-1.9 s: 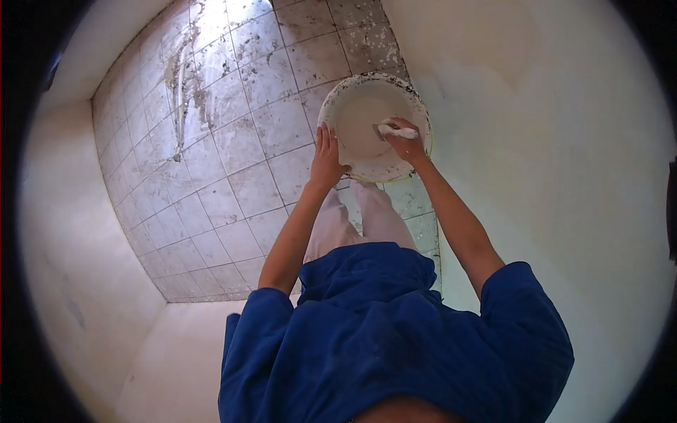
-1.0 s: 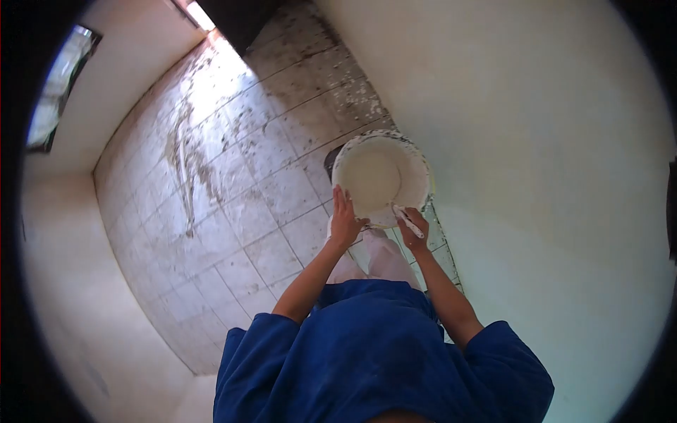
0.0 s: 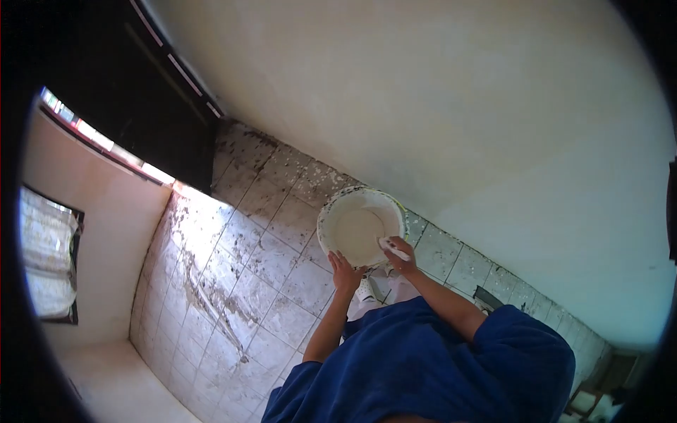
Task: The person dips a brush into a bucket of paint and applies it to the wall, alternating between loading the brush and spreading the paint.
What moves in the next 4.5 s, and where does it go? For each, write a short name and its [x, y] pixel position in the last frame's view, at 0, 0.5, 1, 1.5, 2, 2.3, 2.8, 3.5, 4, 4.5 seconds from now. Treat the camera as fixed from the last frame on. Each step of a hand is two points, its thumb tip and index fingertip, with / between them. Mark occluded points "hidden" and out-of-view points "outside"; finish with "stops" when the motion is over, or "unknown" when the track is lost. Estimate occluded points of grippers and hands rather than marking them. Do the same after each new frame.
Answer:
paint brush with white handle: [391, 247] [432, 231] [527, 251] [572, 252] [603, 235] [635, 218] hidden [611, 171] [586, 181] [574, 175]
left hand: [366, 267]/[337, 252] [360, 273]/[341, 252] [491, 266]/[485, 256] [568, 244]/[566, 243] [602, 225]/[598, 225] [634, 207]/[626, 207] [614, 172]/[615, 156] [600, 162]/[599, 152] [579, 158]/[579, 148] unknown
right hand: [385, 252]/[386, 242] [434, 229]/[435, 226] [532, 251]/[532, 247] [569, 261]/[577, 250] [601, 240]/[611, 231] [632, 221]/[639, 210] unknown

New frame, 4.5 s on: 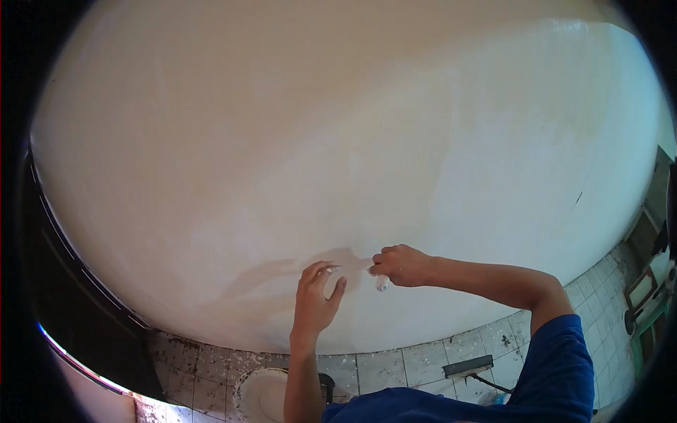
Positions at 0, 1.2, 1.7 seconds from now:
paint brush with white handle: [380, 277] [530, 128] [546, 145]
right hand: [391, 272]/[378, 273] [514, 121]/[516, 111] [537, 136]/[535, 125]

